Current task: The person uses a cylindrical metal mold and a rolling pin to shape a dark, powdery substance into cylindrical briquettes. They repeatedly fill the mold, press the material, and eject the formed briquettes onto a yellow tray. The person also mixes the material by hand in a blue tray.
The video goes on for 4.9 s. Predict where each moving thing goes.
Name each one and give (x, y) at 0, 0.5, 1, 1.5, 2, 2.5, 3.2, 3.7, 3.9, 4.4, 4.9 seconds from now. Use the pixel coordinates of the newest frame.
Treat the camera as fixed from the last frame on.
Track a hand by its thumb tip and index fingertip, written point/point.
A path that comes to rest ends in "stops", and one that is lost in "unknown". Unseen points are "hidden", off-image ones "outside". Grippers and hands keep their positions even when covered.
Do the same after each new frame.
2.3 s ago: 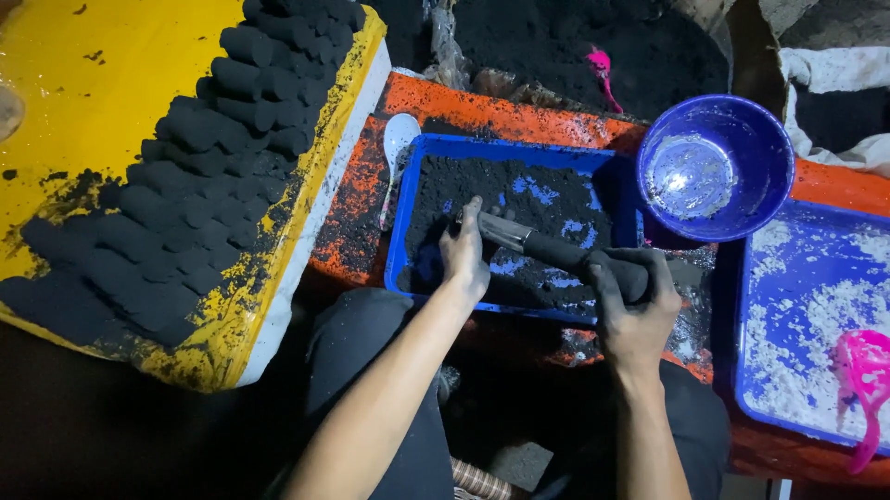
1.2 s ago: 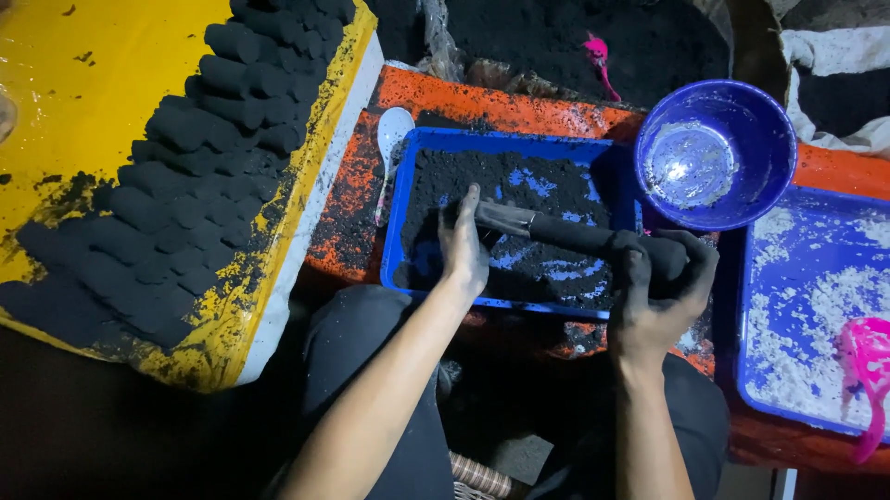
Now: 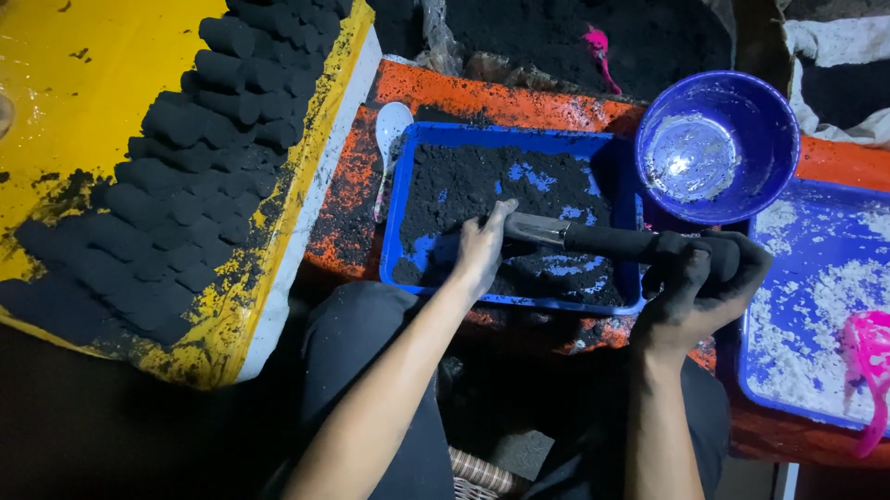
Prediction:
cylindrical metal mold: (530, 228) (546, 224) (546, 219) (556, 226) (545, 211) (498, 197) (450, 199) (454, 207) (439, 201) (443, 186) (428, 186)
blackened rolling pin: (648, 246) (677, 253) (678, 246) (693, 245) (679, 240) (616, 230) (535, 258) (541, 276) (532, 263) (538, 271) (523, 250)
left hand: (510, 200)/(486, 216) (508, 198)/(481, 200) (523, 194)/(537, 201) (537, 217)/(531, 210) (519, 187)/(529, 189) (473, 167)/(464, 184) (460, 161)/(444, 177) (468, 176)/(454, 187) (451, 169)/(440, 183) (457, 151)/(445, 172) (437, 151)/(424, 164)
right hand: (700, 249)/(720, 248) (744, 268)/(746, 262) (738, 256)/(738, 262) (767, 248)/(748, 251) (750, 244)/(745, 252) (676, 222)/(671, 252) (543, 283)/(558, 264) (539, 290)/(541, 273) (538, 298)/(547, 254) (555, 263)/(589, 318) (543, 288)/(553, 249)

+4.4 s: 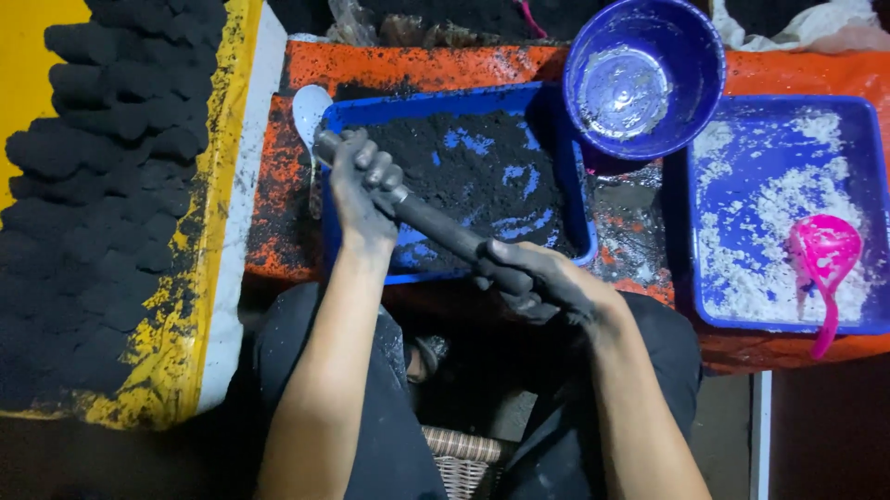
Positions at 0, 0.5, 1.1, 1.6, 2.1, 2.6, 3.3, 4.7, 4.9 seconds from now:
cylindrical metal mold: (359, 171) (346, 174) (356, 165) (433, 174) (434, 183) (441, 164) (645, 92) (677, 108) (677, 108)
blackened rolling pin: (466, 244) (459, 223) (615, 156) (630, 102) (617, 110) (625, 113) stops
dark powdery mixture: (456, 185) (456, 185) (456, 185) (456, 185) (456, 185) (456, 185) (450, 186) (437, 182) (437, 184)
left hand: (366, 130)/(357, 155) (346, 134)/(336, 150) (318, 113)/(329, 133) (414, 136)/(380, 138) (420, 144)/(414, 139) (428, 109)/(406, 137) (402, 145)/(348, 114) (425, 199)/(417, 163) (419, 221)/(417, 183)
right hand: (482, 233)/(525, 283) (485, 259)/(488, 216) (612, 174)/(610, 183) (642, 132)/(676, 92) (611, 123)/(645, 89) (450, 202)/(451, 155) (636, 107)/(686, 70) (452, 202)/(450, 146) (485, 217)/(463, 170)

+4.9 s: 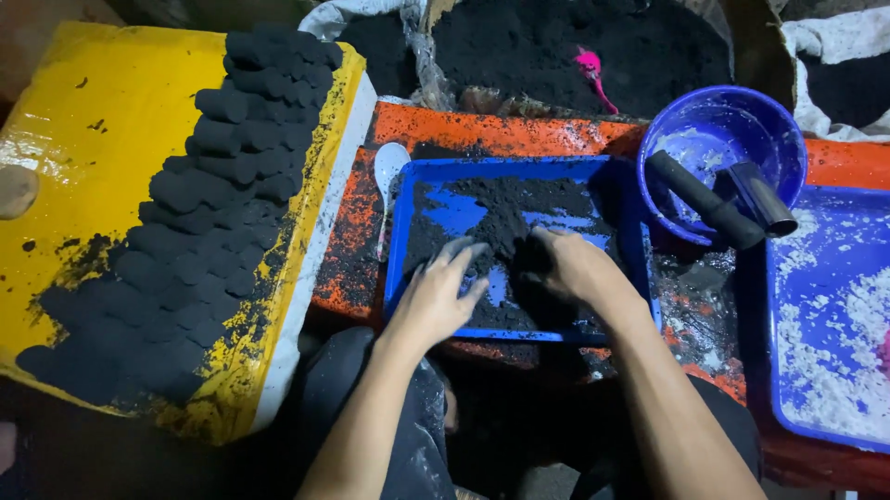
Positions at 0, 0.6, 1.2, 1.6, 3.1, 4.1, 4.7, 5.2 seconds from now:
dark powdery mixture: (503, 250) (502, 262) (495, 264) (495, 268) (479, 269) (474, 268) (467, 272) (482, 268)
left hand: (485, 286)/(486, 249) (495, 273)/(491, 249) (494, 272)/(487, 240) (491, 275)/(489, 245) (475, 273)/(469, 272) (497, 256)/(468, 239) (482, 239)/(477, 229) (467, 231)/(460, 234)
right hand: (546, 286)/(529, 238) (517, 275)/(503, 255) (504, 247)/(508, 251) (512, 257)/(515, 246) (525, 289)/(528, 254) (482, 312)/(494, 235) (490, 253)/(487, 229) (508, 214)/(507, 231)

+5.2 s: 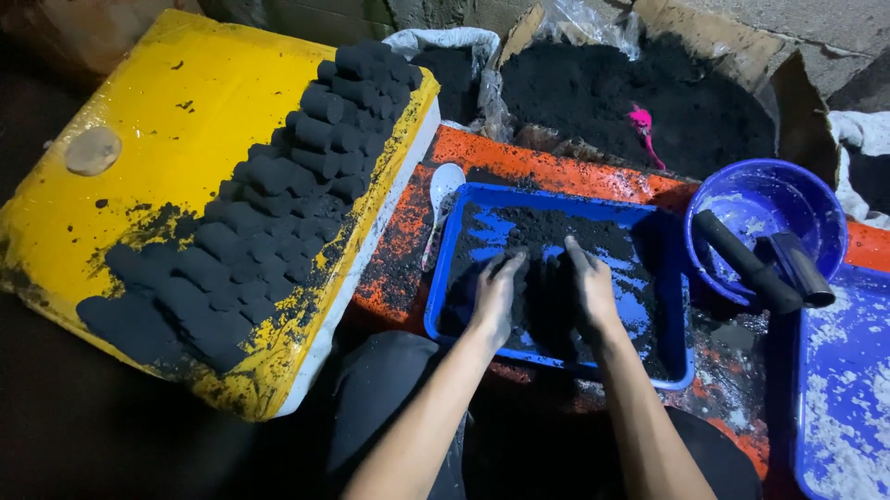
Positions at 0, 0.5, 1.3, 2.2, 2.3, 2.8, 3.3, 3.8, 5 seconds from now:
dark powdery mixture: (545, 286) (551, 286) (554, 289) (540, 285) (549, 284) (576, 289) (592, 294) (542, 331) (533, 318)
left hand: (523, 252)/(511, 255) (548, 245)/(539, 243) (529, 254)/(535, 289) (522, 221)/(490, 214) (526, 213)/(488, 199) (572, 302)/(576, 261) (608, 325)/(596, 321) (508, 314)/(485, 278) (539, 312)/(524, 316)
right hand: (562, 243)/(555, 260) (566, 237)/(557, 253) (566, 272)/(584, 239) (555, 241)/(552, 238) (566, 238)/(562, 237) (623, 213)/(604, 213) (646, 216)/(625, 216) (563, 341)/(556, 324) (518, 352)/(541, 303)

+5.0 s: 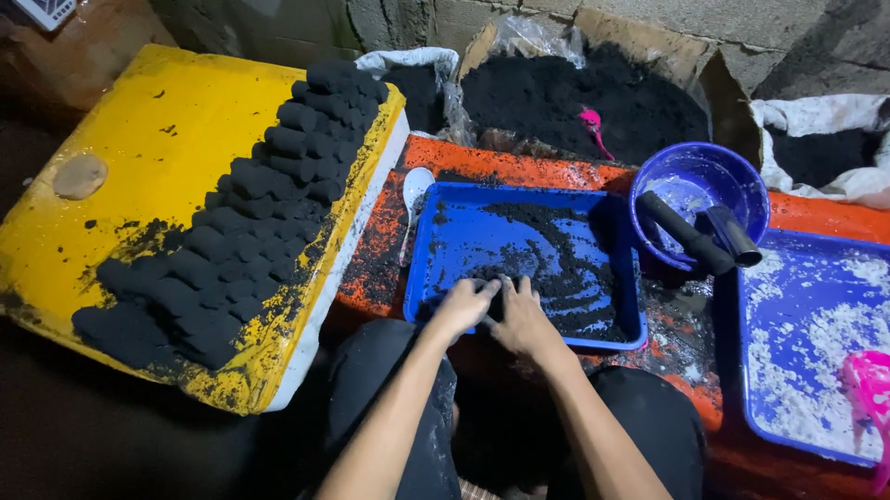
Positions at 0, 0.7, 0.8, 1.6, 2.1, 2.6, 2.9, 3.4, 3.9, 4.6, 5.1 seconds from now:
dark powdery mixture: (498, 292) (504, 291) (504, 291) (518, 280) (516, 280) (518, 278) (519, 277) (520, 276) (524, 281) (503, 281) (504, 279)
left hand: (501, 284)/(491, 293) (500, 288)/(496, 282) (499, 273)/(498, 275) (504, 255)/(496, 251) (506, 256)/(497, 250) (509, 257)/(499, 252) (510, 256)/(497, 250) (512, 259)/(500, 253) (512, 259)/(499, 249) (459, 237)/(468, 252) (473, 228)/(479, 265)
right hand: (487, 323)/(505, 279) (508, 317)/(517, 276) (507, 305)/(526, 273) (529, 234)/(514, 242) (518, 234)/(517, 243) (538, 236)/(546, 246) (535, 226)/(546, 245) (543, 234)/(529, 244) (574, 240)/(559, 259) (523, 221)/(507, 221) (511, 242)/(505, 244)

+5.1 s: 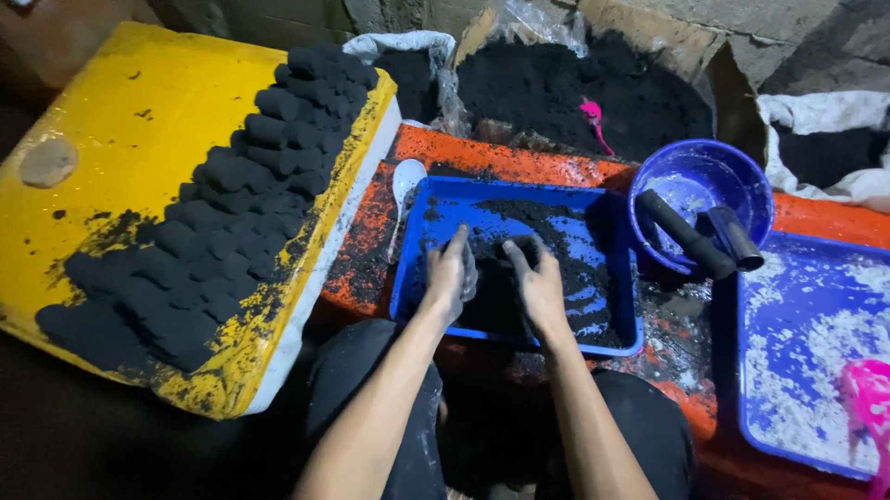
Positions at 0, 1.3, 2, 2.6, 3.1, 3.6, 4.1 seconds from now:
dark powdery mixture: (496, 281) (496, 278) (495, 278) (494, 268) (501, 269) (522, 264) (509, 278)
left hand: (465, 225)/(471, 266) (498, 256)/(499, 251) (466, 233)/(480, 270) (487, 246)/(490, 251) (488, 232)/(467, 246) (511, 225)/(489, 195) (490, 227)/(462, 210)
right hand: (505, 241)/(499, 244) (506, 237)/(503, 237) (506, 235)/(505, 238) (499, 235)/(508, 233) (499, 229)/(505, 228) (521, 209)/(521, 226) (516, 237)/(567, 219)

